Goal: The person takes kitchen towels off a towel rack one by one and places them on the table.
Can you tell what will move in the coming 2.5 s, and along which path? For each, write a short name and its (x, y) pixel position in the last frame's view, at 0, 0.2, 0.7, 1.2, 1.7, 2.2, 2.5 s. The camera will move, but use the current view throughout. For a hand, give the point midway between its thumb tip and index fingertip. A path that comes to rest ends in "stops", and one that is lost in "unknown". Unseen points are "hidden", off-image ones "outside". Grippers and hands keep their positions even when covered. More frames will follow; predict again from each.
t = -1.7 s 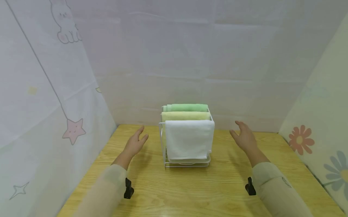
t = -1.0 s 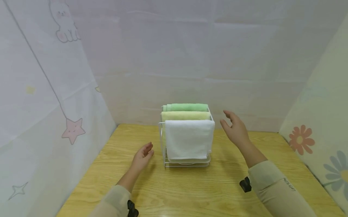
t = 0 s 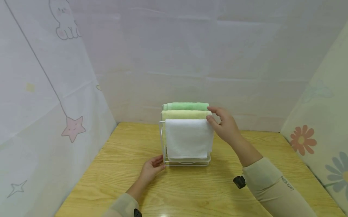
right hand: (203, 113) (201, 114) (198, 117) (193, 120) (189, 122) stops

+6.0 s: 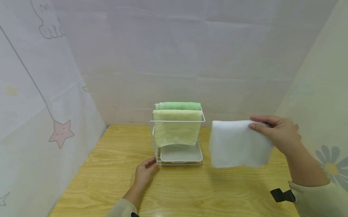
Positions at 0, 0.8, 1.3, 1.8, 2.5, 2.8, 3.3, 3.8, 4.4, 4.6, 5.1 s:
white towel: (240, 143) (238, 169) (233, 166) (230, 162) stops
right hand: (246, 121) (240, 150) (235, 149) (230, 143) (227, 144) (229, 144) (237, 147) (238, 149) (234, 149) (227, 154) (213, 164)

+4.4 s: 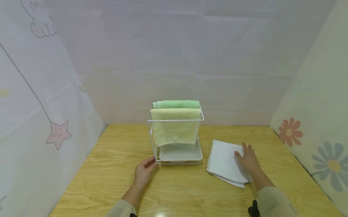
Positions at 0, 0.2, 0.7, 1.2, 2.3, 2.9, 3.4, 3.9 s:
white towel: (229, 162) (229, 162) (230, 161) (234, 160) (249, 154) (252, 152) (257, 146) (258, 145)
right hand: (235, 148) (227, 152) (214, 162) (216, 162) (232, 158) (234, 157) (243, 153) (245, 151)

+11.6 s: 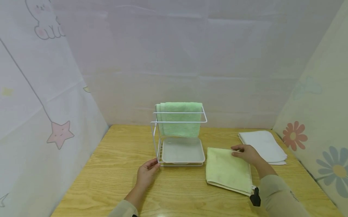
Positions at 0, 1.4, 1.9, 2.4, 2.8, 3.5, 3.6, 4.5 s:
yellow towel: (229, 170) (228, 169) (229, 166) (228, 157) (226, 151) (226, 148) stops
right hand: (227, 151) (225, 166) (215, 169) (216, 161) (215, 154) (215, 151) (216, 148) (198, 100)

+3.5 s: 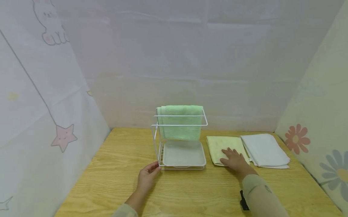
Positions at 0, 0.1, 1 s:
right hand: (216, 154) (218, 151) (199, 103)

